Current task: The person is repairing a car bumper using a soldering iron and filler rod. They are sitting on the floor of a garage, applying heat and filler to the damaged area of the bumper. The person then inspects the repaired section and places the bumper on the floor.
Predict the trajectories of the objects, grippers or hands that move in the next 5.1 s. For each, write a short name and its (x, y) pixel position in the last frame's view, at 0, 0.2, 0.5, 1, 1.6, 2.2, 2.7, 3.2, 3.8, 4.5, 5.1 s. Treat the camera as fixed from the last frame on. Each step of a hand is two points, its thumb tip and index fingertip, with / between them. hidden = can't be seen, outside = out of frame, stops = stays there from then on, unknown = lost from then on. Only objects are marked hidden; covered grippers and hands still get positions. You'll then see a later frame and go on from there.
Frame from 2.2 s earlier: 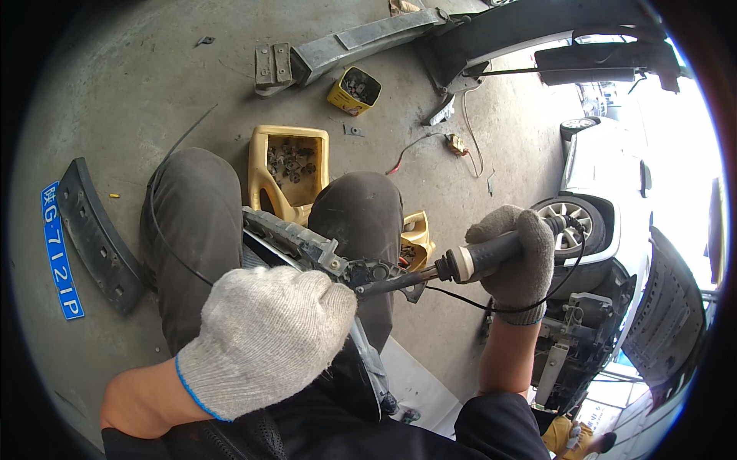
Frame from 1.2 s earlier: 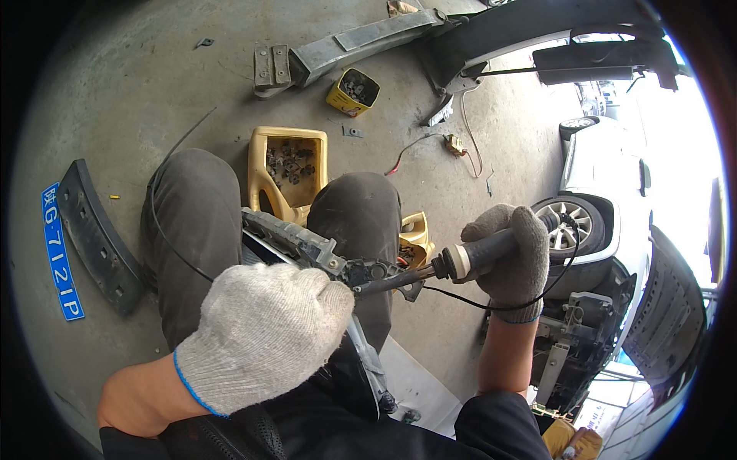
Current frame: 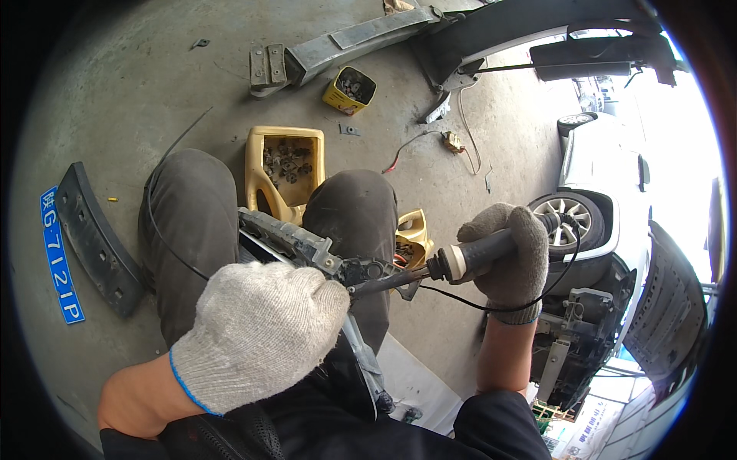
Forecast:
soldering iron with black and white handle: (455, 262) (455, 262) (456, 263) (455, 262) (454, 264) (453, 264) (452, 263) (450, 264) (458, 255) (457, 248) (454, 247)
black and grey car headlight assembly: (343, 333) (343, 334) (343, 334) (343, 333) (343, 334) (342, 334) (341, 332) (339, 330) (339, 322) (332, 320) (330, 320)
long thin black filler rod: (149, 205) (149, 205) (150, 205) (151, 205) (150, 205) (150, 205) (152, 207) (152, 204) (145, 205) (156, 184) (156, 182)
right hand: (523, 214)/(478, 231) (521, 214)/(477, 232) (524, 215)/(481, 232) (524, 215)/(482, 232) (519, 217)/(478, 237) (517, 217)/(480, 238) (512, 212)/(469, 237) (513, 211)/(468, 237) (502, 220)/(479, 229) (495, 200)/(475, 208) (504, 217)/(472, 207)

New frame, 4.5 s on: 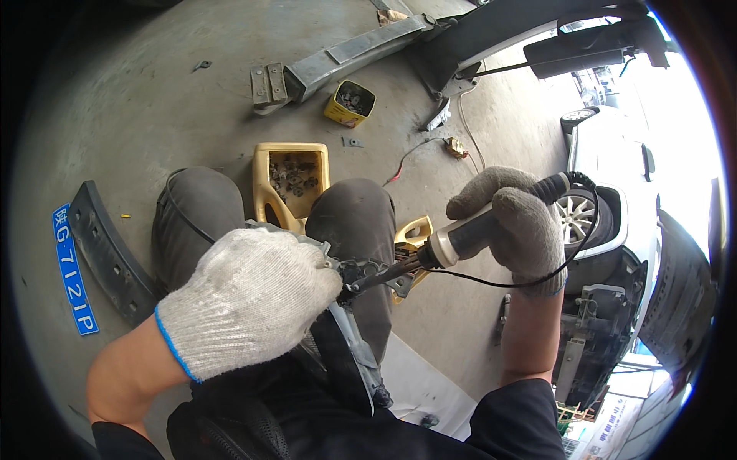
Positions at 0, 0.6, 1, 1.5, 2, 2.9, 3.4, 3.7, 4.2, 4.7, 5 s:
soldering iron with black and white handle: (449, 246) (442, 244) (443, 242) (447, 239) (443, 242) (437, 224) (429, 234) (422, 230) (429, 256) (422, 270) (423, 264)
black and grey car headlight assembly: (333, 319) (331, 319) (334, 321) (337, 325) (339, 326) (337, 320) (333, 324) (332, 325) (329, 324) (325, 333) (327, 333)
long thin black filler rod: (169, 197) (169, 195) (169, 201) (165, 213) (162, 219) (173, 205) (168, 212) (167, 212) (162, 213) (149, 237) (149, 238)
left hand: (304, 303)/(315, 287) (308, 304)/(315, 291) (316, 299)/(320, 285) (323, 307)/(322, 290) (320, 306)/(319, 289) (306, 301)/(317, 287) (300, 306)/(311, 290) (300, 306)/(309, 290) (303, 306)/(312, 290) (313, 309)/(320, 289) (313, 307)/(319, 288)
right hand: (482, 197)/(465, 206) (487, 210)/(460, 205) (484, 200)/(454, 201) (495, 188)/(461, 199) (492, 213)/(455, 208) (461, 195)/(409, 198) (454, 194)/(407, 196) (441, 188)/(393, 190) (445, 243)/(404, 204) (478, 269)/(425, 245) (482, 263)/(431, 242)

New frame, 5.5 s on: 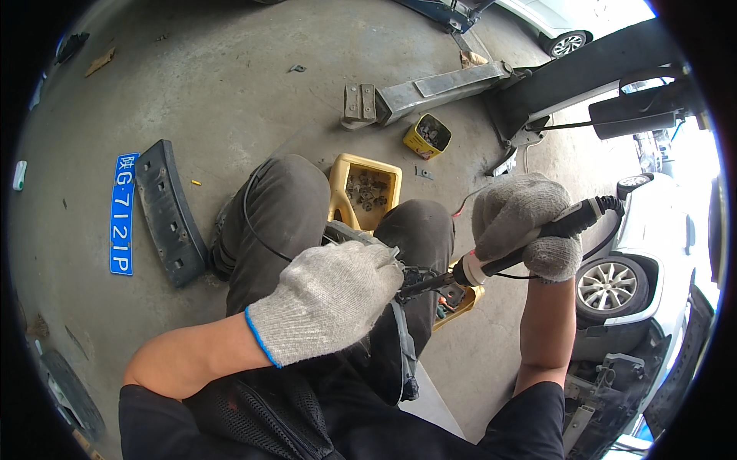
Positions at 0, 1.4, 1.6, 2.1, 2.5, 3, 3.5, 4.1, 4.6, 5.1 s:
soldering iron with black and white handle: (484, 263) (481, 240) (476, 245) (477, 240) (469, 231) (463, 237) (479, 239) (415, 215) (421, 215) (439, 220)
black and grey car headlight assembly: (383, 321) (374, 307) (372, 315) (374, 320) stops
long thin black filler rod: (244, 201) (190, 181) (188, 198) (203, 209) (227, 205) (228, 202) (225, 198) (228, 193) stops
left hand: (378, 294)/(387, 277) (374, 244)/(379, 245) (367, 254)/(375, 250) (371, 261)/(378, 256) stops
right hand: (532, 267)/(493, 251) (521, 226)/(491, 214) (513, 237)/(488, 224) (525, 220)/(491, 188) (510, 208)/(493, 191) (501, 221)/(479, 184) (523, 246)/(503, 191) (430, 179)/(408, 166) (417, 169)/(404, 164) (457, 176)/(435, 167)

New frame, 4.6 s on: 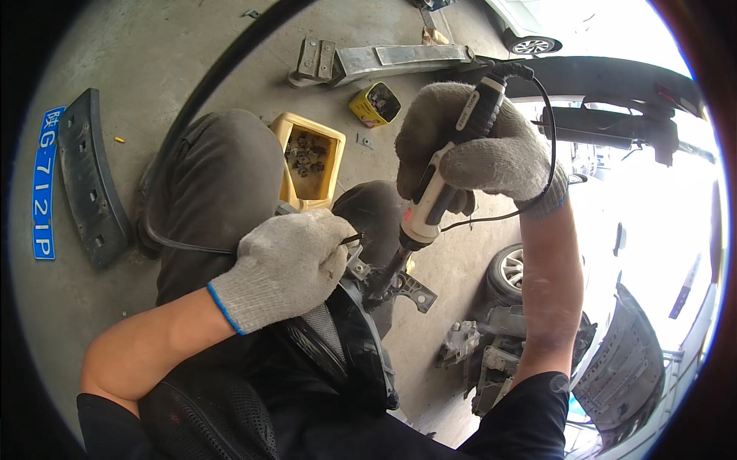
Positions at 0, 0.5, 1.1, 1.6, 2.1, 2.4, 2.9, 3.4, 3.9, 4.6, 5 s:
soldering iron with black and white handle: (427, 214) (442, 221) (462, 231) (472, 231) (474, 232) (474, 234) (474, 230) (465, 236) (466, 230) stops
long thin black filler rod: (163, 160) (166, 162) (163, 162) (154, 161) (147, 162) (152, 163) (166, 166) (162, 165) (161, 165) (142, 168) (142, 167)
right hand: (436, 161)/(407, 148) (476, 177)/(442, 157) (506, 204)/(483, 171) (517, 208)/(498, 174) (521, 207)/(506, 175) (517, 212)/(505, 181) (516, 211)/(508, 176) (515, 215)/(498, 181) (513, 206)/(488, 173) (512, 208)/(494, 173) (517, 210)/(501, 172)

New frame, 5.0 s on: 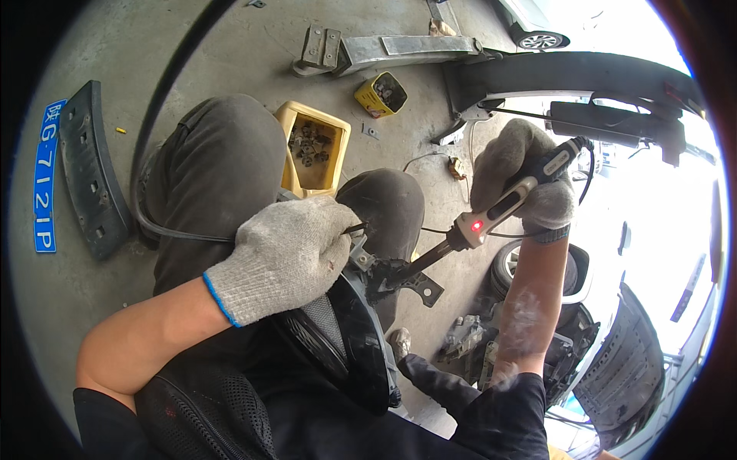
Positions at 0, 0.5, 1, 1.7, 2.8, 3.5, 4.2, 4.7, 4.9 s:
soldering iron with black and white handle: (479, 223) (485, 222) (478, 227) (480, 222) (483, 213) (482, 237) (481, 258) (483, 293) (521, 294)
long thin black filler rod: (139, 154) (142, 154) (141, 151) (138, 147) (85, 158) (109, 155) (145, 154) (156, 155) (152, 134)
right hand: (529, 201)/(513, 161) (532, 199)/(519, 161) (528, 202)/(509, 166) (531, 198)/(508, 163) (540, 175)/(507, 159) (535, 192)/(506, 187) (538, 214)/(511, 201) (544, 295)/(526, 256) (593, 300)/(573, 270)

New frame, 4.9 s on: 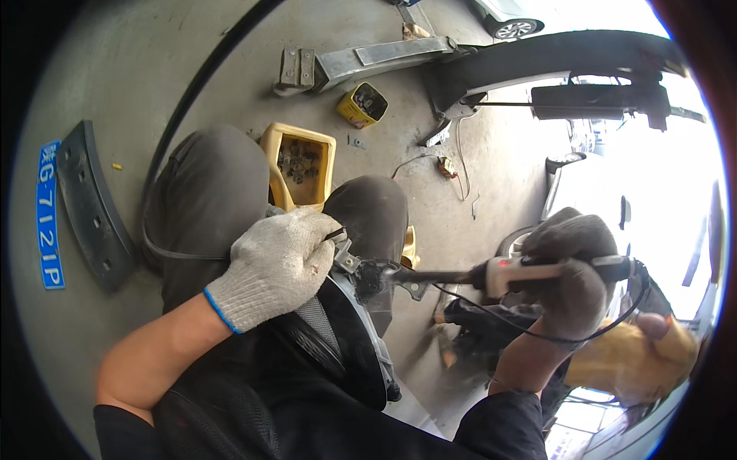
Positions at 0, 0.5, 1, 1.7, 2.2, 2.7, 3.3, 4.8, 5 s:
soldering iron with black and white handle: (504, 276) (509, 236) (407, 207) (356, 164) (369, 161) (369, 161) (369, 161) (369, 161) hidden
black and grey car headlight assembly: (341, 307) (320, 310) (254, 293) (202, 249) (242, 224) (299, 216) (244, 214) (299, 110) (346, 90)
long thin black filler rod: (154, 167) (70, 185) (90, 333) (56, 335) (38, 335) (69, 292) (55, 301) (54, 265) hidden
left hand: (331, 240)/(340, 233) (305, 252)/(320, 221) (277, 184)/(270, 197) (182, 134)/(174, 157) (236, 107)/(235, 125) (290, 117)/(282, 136) (265, 111)/(259, 128) (184, 39)/(192, 53) (196, 28)/(188, 44)
right hand: (575, 271)/(553, 246) (512, 242)/(518, 231) (399, 216)/(414, 203) (343, 178)/(349, 163) (399, 228)/(410, 187) (367, 147)/(345, 120) (326, 240)/(335, 170) (383, 56)/(371, 58) (449, 47)/(421, 51)

